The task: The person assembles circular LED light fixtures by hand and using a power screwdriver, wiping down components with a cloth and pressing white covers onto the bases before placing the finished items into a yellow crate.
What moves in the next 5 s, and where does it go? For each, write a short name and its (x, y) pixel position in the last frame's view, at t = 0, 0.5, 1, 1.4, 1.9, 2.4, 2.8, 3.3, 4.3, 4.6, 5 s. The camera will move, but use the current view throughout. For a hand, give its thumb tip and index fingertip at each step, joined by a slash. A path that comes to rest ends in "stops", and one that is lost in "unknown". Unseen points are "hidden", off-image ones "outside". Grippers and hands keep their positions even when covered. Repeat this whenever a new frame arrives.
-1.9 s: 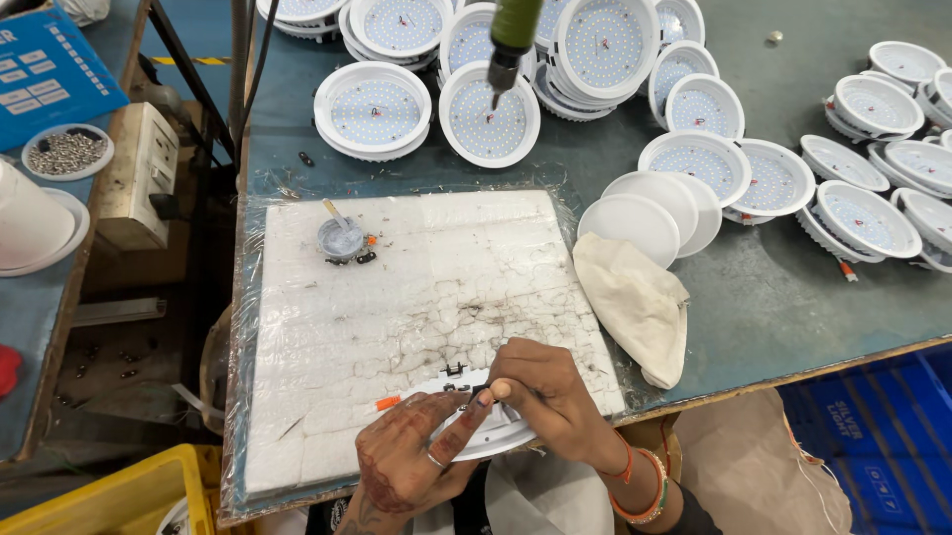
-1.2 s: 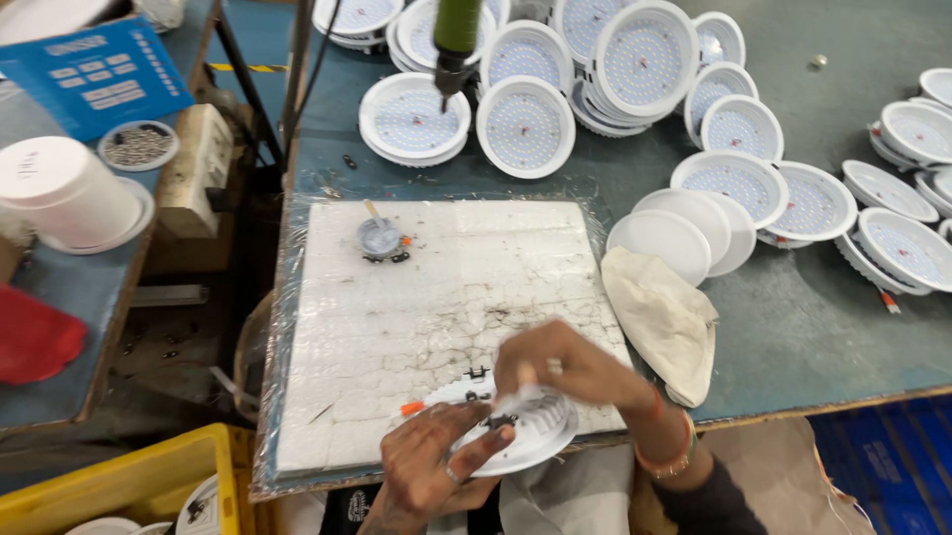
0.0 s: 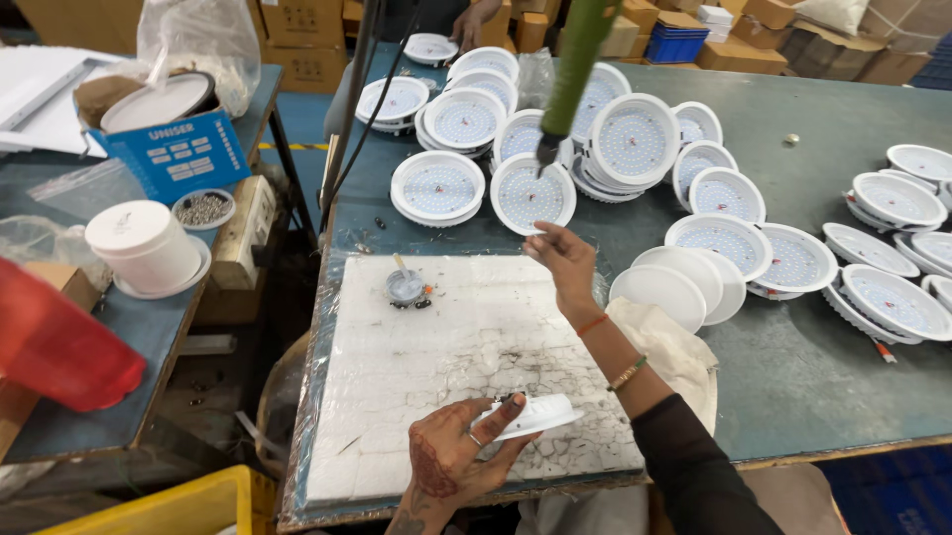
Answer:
green power screwdriver: (574, 67) (488, 69) (528, 79) (557, 88) (592, 97) (624, 97) (639, 99) (638, 95) (611, 87) (607, 76) (537, 47)
left hand: (531, 437)/(521, 392) (530, 420)/(515, 373) (534, 422)/(521, 377) (534, 426)/(522, 380) (530, 425)/(519, 381) (528, 427)/(517, 382) (525, 427)/(514, 384) (524, 428)/(513, 383) (527, 427)/(515, 381) (527, 425)/(514, 379) (533, 421)/(521, 375)
right hand: (534, 240)/(534, 224) (470, 213)/(462, 198) (487, 236)/(478, 222) (523, 256)/(512, 237) (563, 264)/(551, 246) (594, 260)/(584, 245) (614, 255)/(602, 238) (615, 246)/(608, 230) (587, 241)/(578, 224) (583, 222)/(580, 208) (542, 88)/(523, 69)

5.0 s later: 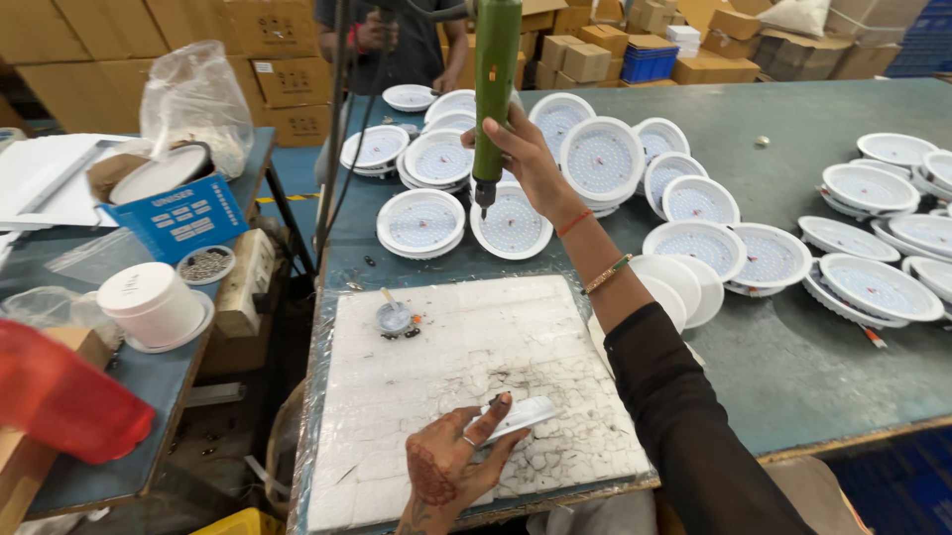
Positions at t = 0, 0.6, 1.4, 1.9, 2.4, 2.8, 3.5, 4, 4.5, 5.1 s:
white round LED light fixture: (510, 416) (512, 414) (510, 446) (507, 443) (507, 439) (507, 437) (512, 437) (519, 441) (516, 439) (512, 433)
green power screwdriver: (494, 89) (536, 136) (698, 290) (688, 291) (687, 294) (691, 301) (689, 287) (680, 271) (676, 276) (670, 271)
left hand: (524, 436)/(506, 392) (529, 433)/(511, 389) (527, 464)/(524, 427) (526, 466)/(523, 426) (527, 460)/(522, 421) (529, 458)/(523, 417) (530, 459)/(526, 418) (532, 458)/(535, 420) (531, 454)/(532, 416) (535, 451)/(524, 410)
right hand: (494, 126)/(480, 110) (571, 101)/(514, 115) (757, 320)/(610, 327) (749, 329)/(602, 331) (756, 327)/(604, 323) (775, 330)/(616, 323) (775, 314)/(618, 316) (756, 292)/(610, 311) (744, 298)/(601, 310) (734, 304)/(594, 306)

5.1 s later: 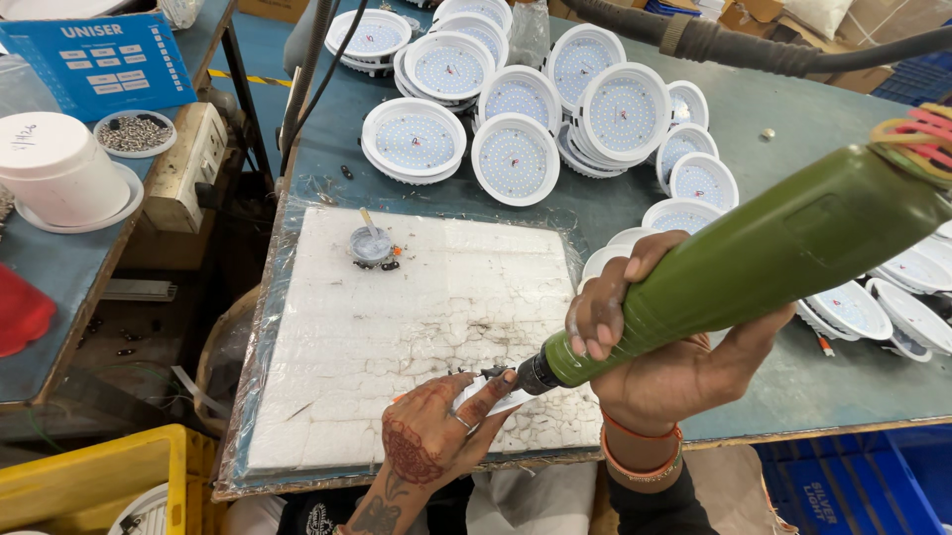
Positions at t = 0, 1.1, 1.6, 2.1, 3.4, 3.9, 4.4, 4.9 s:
green power screwdriver: (744, 262) (592, 30) (584, 32) (560, 25) (566, 9) (555, 9) (543, 5) (539, 4)
left hand: (508, 412)/(508, 372) (498, 401)/(493, 360) stops
right hand: (807, 313)/(638, 284) (528, 207)/(521, 164) (504, 212)/(508, 161) (488, 215)/(484, 176) (488, 197)/(510, 144) (484, 203)/(499, 150) (471, 207)/(489, 154) (463, 204)/(482, 150)

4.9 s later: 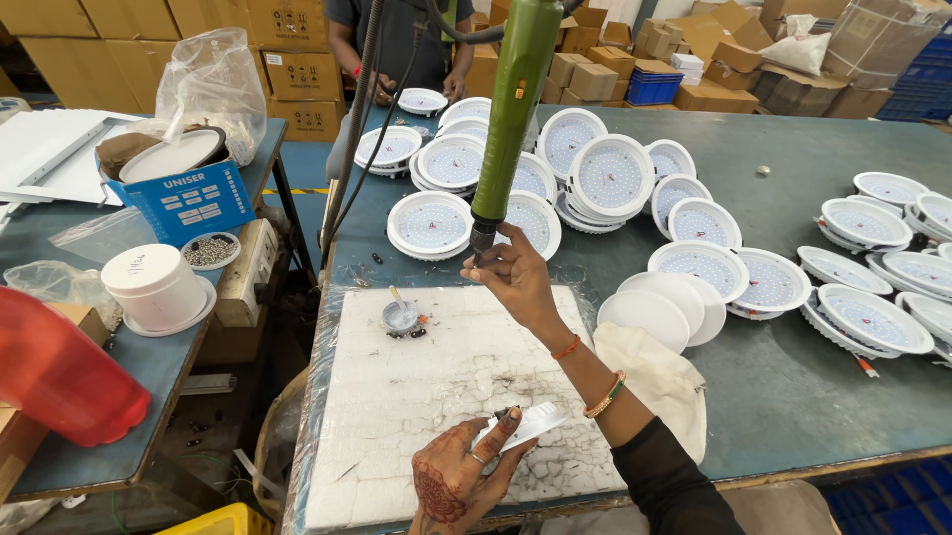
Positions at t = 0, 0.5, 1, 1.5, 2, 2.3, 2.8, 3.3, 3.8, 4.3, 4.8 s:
white round LED light fixture: (519, 427) (520, 427) (519, 425) (518, 421) (516, 443) (518, 446) (513, 444) (516, 442) (510, 432) (439, 397) (492, 432)
green power screwdriver: (513, 110) (521, 97) (523, 100) (562, 116) (693, 263) (690, 288) (674, 300) (650, 316) (666, 306) (526, 154) (526, 154)
left hand: (527, 447)/(515, 408) (527, 447)/(515, 407) (530, 445)/(517, 404) (529, 442)/(516, 400) (526, 461)/(517, 424) (525, 470)/(524, 434) (529, 468)/(527, 432) (533, 466)/(531, 423) (533, 447)/(524, 408) (397, 402)/(355, 384) (498, 451)/(475, 383)
right hand: (475, 272)/(486, 225) (480, 256)/(501, 202) (507, 194)/(522, 150) (578, 97)/(538, 113) (805, 297)/(631, 325) (787, 320)/(630, 348) (773, 336)/(621, 361) (783, 375)/(628, 379) (739, 333)/(610, 344) (508, 413)/(509, 370) (512, 442)/(498, 394)

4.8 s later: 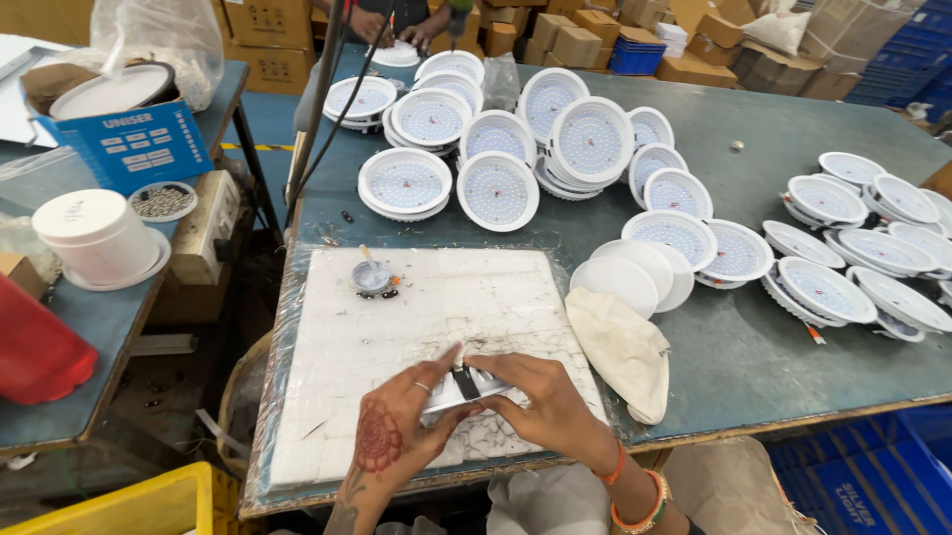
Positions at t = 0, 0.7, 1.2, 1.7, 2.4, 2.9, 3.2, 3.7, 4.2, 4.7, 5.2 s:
white round LED light fixture: (463, 391) (472, 400) (452, 426) (454, 427) (461, 424) (464, 418) (467, 416) (476, 410) stops
green power screwdriver: (508, 88) (508, 88) (508, 88) (508, 88) (508, 88) (508, 88) (508, 88) (508, 88) (508, 88) (519, 181) (528, 164)
left hand: (468, 410)/(447, 343) (485, 418)/(459, 346) (452, 451)/(469, 405) (477, 454)/(470, 405) (482, 455)/(479, 411) (489, 441)/(481, 402) (491, 440)/(482, 401) (477, 432)/(473, 391) (471, 426)/(466, 386) (482, 419)/(476, 384) (478, 426)/(474, 389)
right hand: (482, 400)/(470, 353) (482, 376)/(477, 376) (478, 401)/(482, 414) (483, 403)/(478, 417) (375, 344)/(374, 338) (387, 341)/(376, 341) (395, 332)/(394, 328) (478, 273)/(473, 267) (484, 214)/(482, 204) (494, 204)/(494, 175) (494, 257)/(481, 232)

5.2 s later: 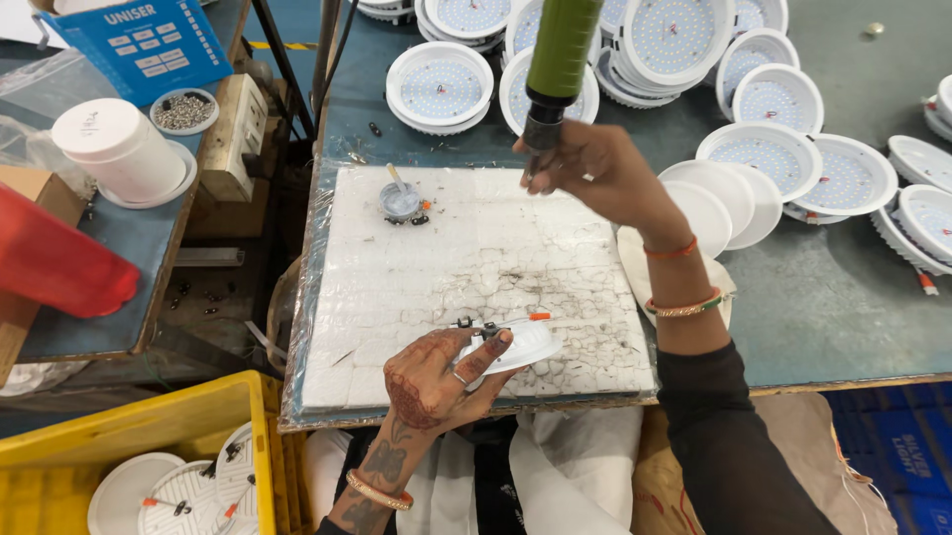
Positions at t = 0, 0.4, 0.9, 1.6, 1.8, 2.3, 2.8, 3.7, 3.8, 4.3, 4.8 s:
green power screwdriver: hidden hidden hidden (685, 10) (708, 8) outside outside outside outside outside (717, 77)
left hand: (509, 365)/(505, 330) (509, 364)/(506, 329) (501, 363)/(504, 331) (501, 365)/(500, 329) (500, 366)/(498, 329) (501, 371)/(492, 333) (500, 373)/(494, 334) (517, 364)/(510, 326) (521, 362)/(514, 322) (529, 355)/(517, 310) (507, 369)/(498, 334)
right hand: (536, 183)/(522, 152) (520, 185)/(513, 162) (540, 185)/(531, 162) (573, 169)/(564, 147) (596, 164)/(588, 141) (633, 162)/(626, 142) (611, 181)/(605, 163) (570, 115)/(570, 99) (569, 98)/(561, 84) outside (894, 93)/(657, 173)

